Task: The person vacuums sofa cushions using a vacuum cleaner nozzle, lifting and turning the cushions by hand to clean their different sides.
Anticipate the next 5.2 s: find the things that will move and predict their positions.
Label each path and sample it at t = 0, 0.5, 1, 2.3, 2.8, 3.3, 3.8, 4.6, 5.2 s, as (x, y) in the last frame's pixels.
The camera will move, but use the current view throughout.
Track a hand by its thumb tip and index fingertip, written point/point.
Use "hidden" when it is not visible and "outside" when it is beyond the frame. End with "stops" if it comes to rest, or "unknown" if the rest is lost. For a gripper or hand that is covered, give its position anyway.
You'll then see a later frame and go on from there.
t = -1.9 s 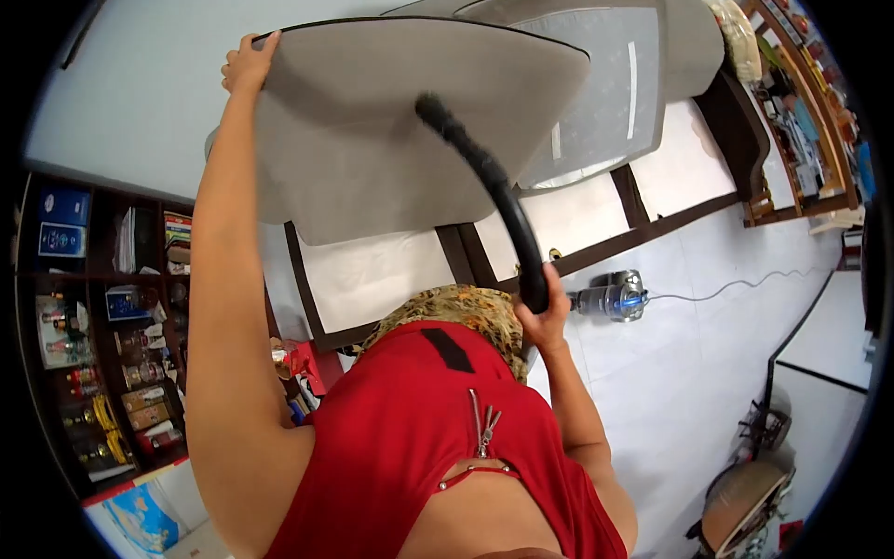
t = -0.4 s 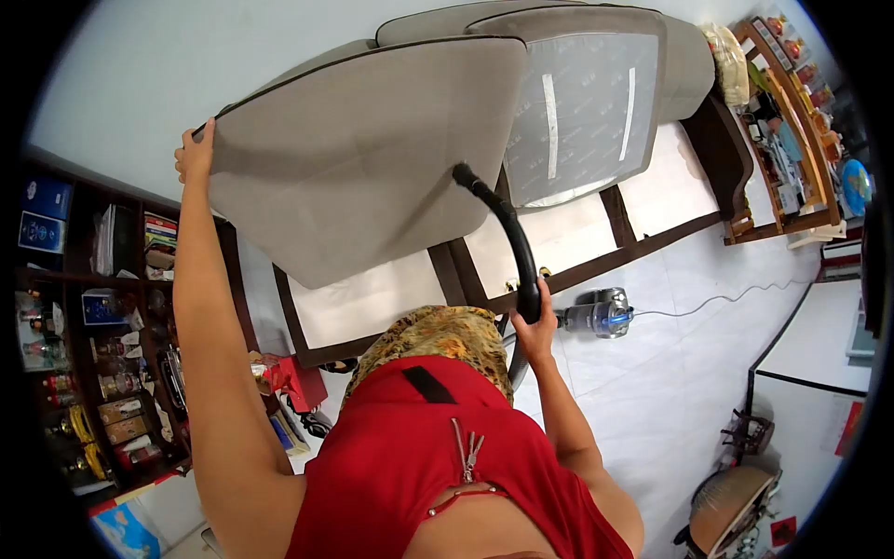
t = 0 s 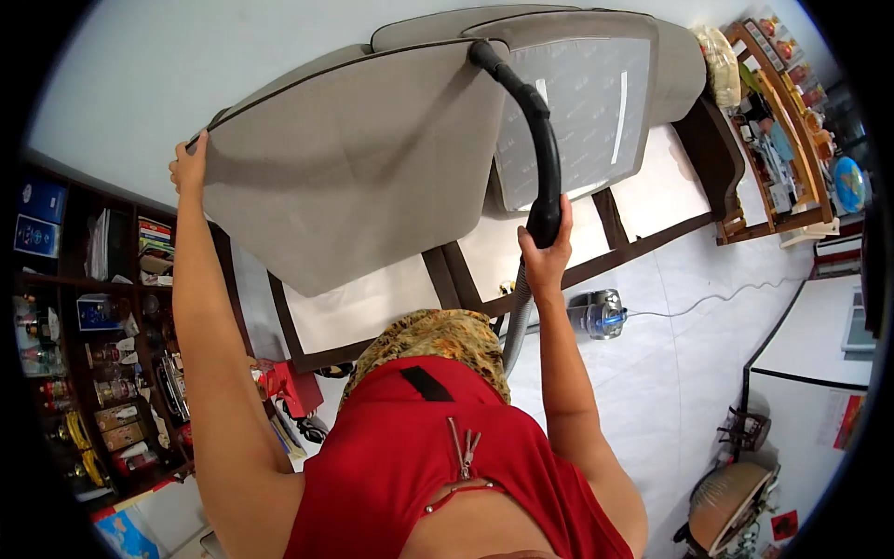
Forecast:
plain gray sofa seat cushion with dark piping: (360, 161) (349, 160) (338, 170) (306, 199) (314, 231) (311, 239) (297, 230) (279, 223) (315, 211)
black vacuum nozzle wand with gray hose: (543, 137) (535, 183) (487, 212) (352, 204) (374, 320) (327, 360) (335, 340) (263, 316) (342, 249)
left hand: (205, 133)/(184, 143) (195, 156)/(176, 168) (190, 174)/(176, 186) (188, 208)/(173, 217) (194, 253)/(175, 249) (183, 266)/(181, 259) (175, 241)/(181, 238) (165, 226)/(179, 219) (185, 218)/(186, 219)
right hand: (525, 230)/(566, 195) (525, 270)/(559, 233) (497, 268)/(511, 229) (404, 293)/(409, 251) (422, 392)/(422, 365) (399, 440)/(396, 428) (380, 406)/(371, 377) (319, 392)/(300, 362) (390, 344)/(396, 303)

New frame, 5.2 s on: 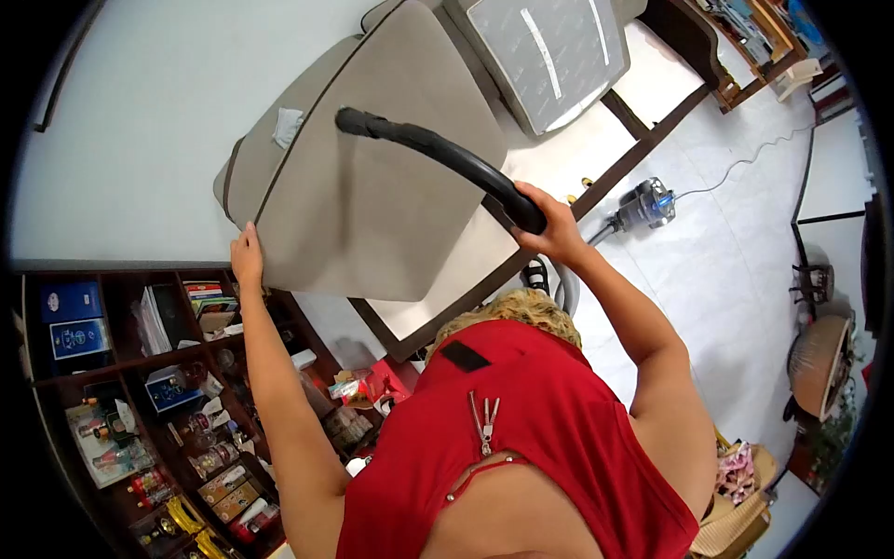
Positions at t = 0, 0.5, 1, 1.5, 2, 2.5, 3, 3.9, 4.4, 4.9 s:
plain gray sofa seat cushion with dark piping: (383, 170) (415, 153) (427, 142) (435, 150) (437, 146) (431, 144) (439, 138) (455, 144) (438, 200) (460, 225)
black vacuum nozzle wand with gray hose: (450, 155) (548, 19) (586, 82) (589, 54) (603, 72) (585, 117) (590, 56) (628, 27) (644, 30) (652, 70)
left hand: (252, 222)/(249, 230) (322, 156)/(292, 160) (358, 143)/(314, 127) (360, 150)/(314, 138) (364, 144)/(322, 128) (365, 138)/(322, 124) (370, 145)/(330, 118) (436, 170)/(401, 139) (483, 206)/(449, 186) (510, 225)/(487, 202)
right hand: (521, 228)/(517, 181) (585, 96)/(590, 48) (618, 154)/(622, 114) (614, 125)/(617, 93) (622, 133)/(624, 104) (601, 162)/(602, 139) (621, 124)/(623, 90) (721, 121)/(705, 61) (790, 126)/(747, 35) (804, 178)/(760, 71)

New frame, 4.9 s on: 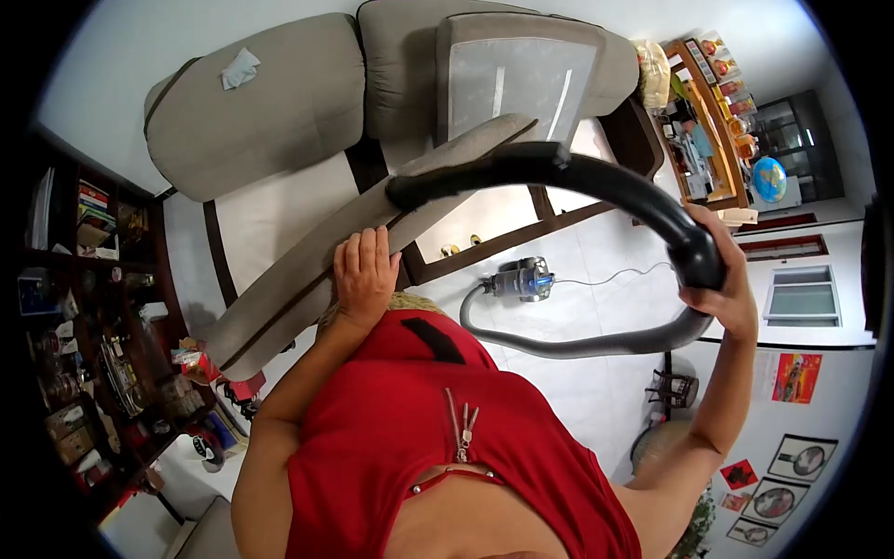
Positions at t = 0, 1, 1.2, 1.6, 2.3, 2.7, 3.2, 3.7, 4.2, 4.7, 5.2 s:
plain gray sofa seat cushion with dark piping: (349, 238) (367, 207) (385, 180) (408, 156) (395, 140) (400, 140) (445, 160) (477, 197) (464, 215) (503, 197) (466, 97)
black vacuum nozzle wand with gray hose: (587, 173) (648, 123) (636, 123) (588, 122) (555, 133) (537, 146) (563, 183) (572, 184) (575, 189) (605, 202) (647, 161)
left hand: (395, 255)/(382, 226) (383, 234)/(368, 205) (364, 207)/(344, 175) (337, 149)/(313, 121) (354, 87)/(332, 46) (425, 66)/(410, 27) (448, 100)/(440, 80) (498, 175)/(487, 142) (504, 161)/(499, 149) (472, 95)/(459, 88) outside
right hand: (688, 303)/(686, 210) (695, 229)/(701, 175) (664, 225)/(676, 176) (591, 213)/(607, 181) (559, 199)/(570, 171) (539, 195)/(548, 174) (562, 251)/(575, 225) (557, 243)/(577, 217) (557, 239)/(575, 215) (583, 261)/(602, 238) (615, 249)/(640, 222)

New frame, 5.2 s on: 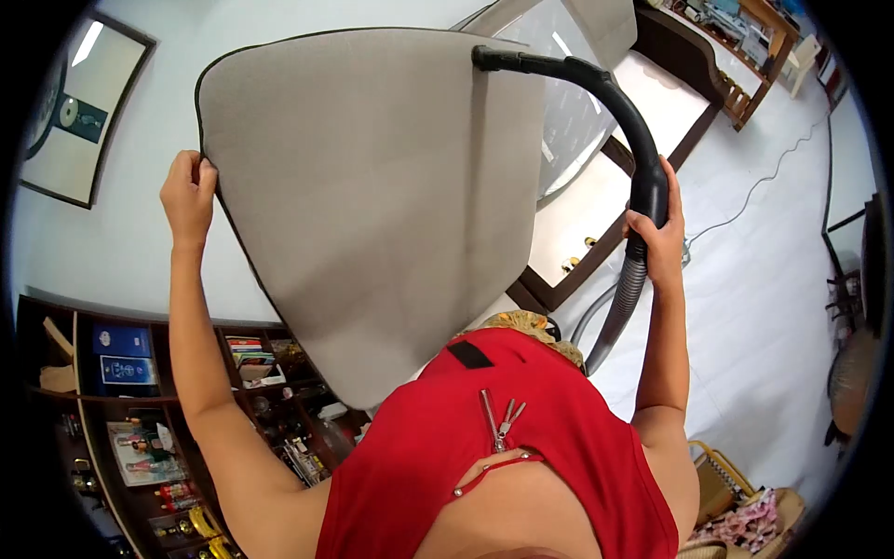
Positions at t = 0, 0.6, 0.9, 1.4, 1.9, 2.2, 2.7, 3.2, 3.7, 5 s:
plain gray sofa seat cushion with dark piping: (374, 196) (412, 227) (406, 239) (394, 264) (399, 243) (410, 222) (415, 199) stops
black vacuum nozzle wand with gray hose: (605, 89) (463, 136) (357, 183) (345, 173) (416, 124) (374, 132) (433, 161) (346, 243) (387, 221) (386, 183)
left hand: (203, 163)/(200, 165) (306, 252)/(302, 250) (302, 291)/(298, 285) (289, 303)/(282, 298) (298, 281)/(284, 270) (296, 230)/(280, 214) (366, 245)/(363, 244) (308, 222)/(322, 224) (375, 203)/(373, 210) (366, 170)/(365, 176)
right hand: (632, 217)/(655, 161) (534, 272)/(549, 188) (456, 256)/(421, 178) (441, 242)/(402, 165) (494, 186)/(476, 121) (460, 214)/(448, 139) (487, 197)/(459, 162) (394, 253)/(349, 242) (442, 219)/(398, 218) (440, 176)/(401, 174)

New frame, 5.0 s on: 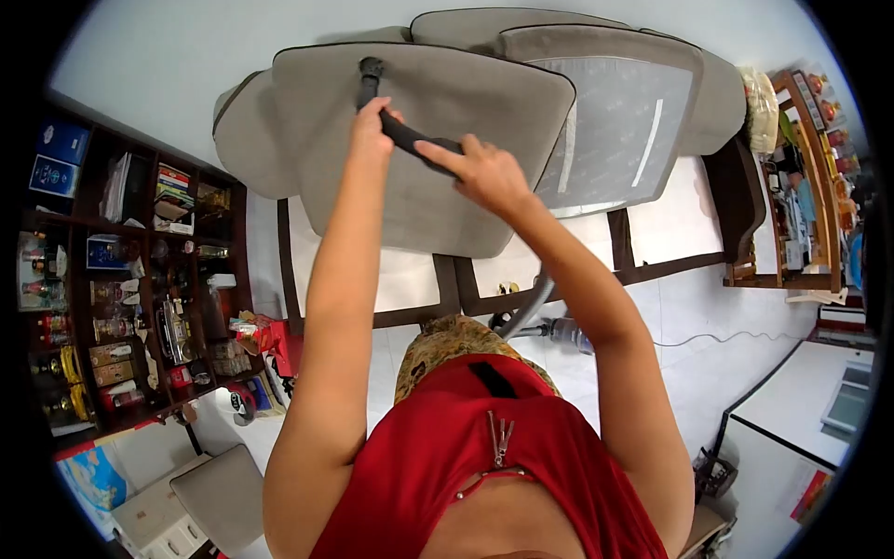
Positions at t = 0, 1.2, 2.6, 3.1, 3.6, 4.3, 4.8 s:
black vacuum nozzle wand with gray hose: (398, 133) (452, 95) (428, 74) (522, 87) (590, 131) (404, 50) (493, 63)
left hand: (387, 99)/(380, 104) (431, 49)/(415, 53) (427, 34)/(417, 38) (514, 56)/(479, 51) (589, 101)/(563, 85) (394, 21)/(385, 26) (483, 34)/(456, 33)
right hand: (460, 172)/(421, 146) (507, 158)/(491, 103) (457, 131)/(454, 75) (537, 153)/(548, 97) (590, 200)/(614, 150) (425, 100)/(424, 47) (512, 121)/(518, 68)

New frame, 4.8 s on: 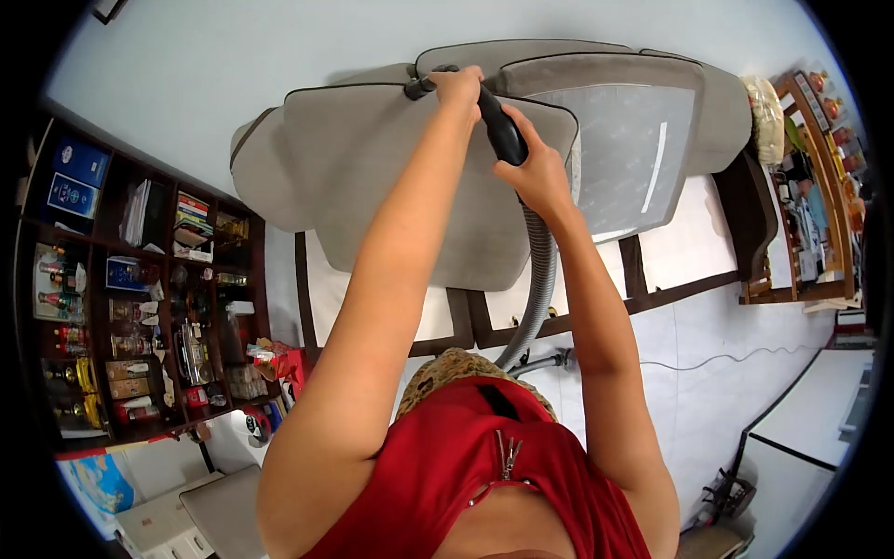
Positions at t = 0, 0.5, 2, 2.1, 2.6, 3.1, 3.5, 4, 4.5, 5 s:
black vacuum nozzle wand with gray hose: (487, 106) (585, 146) (622, 235) (624, 242) (633, 229) (541, 253) (567, 268) (422, 249) (473, 282) (483, 282)
left hand: (478, 75)/(453, 75) (578, 118)/(531, 101) (628, 231)/(602, 192) (629, 233)/(602, 196) (639, 214)/(612, 177) (533, 226)/(520, 213) (565, 247)/(557, 245) (408, 221)/(408, 231) (468, 262)/(468, 268) (477, 262)/(476, 265)
right hand: (505, 166)/(509, 112) (587, 210)/(606, 161) (599, 296)/(629, 273) (604, 298)/(633, 274) (609, 279)/(636, 256) (565, 306)/(568, 272) (607, 312)/(593, 284) (480, 276)/(442, 264) (529, 310)/(495, 300) (530, 307)/(496, 290)

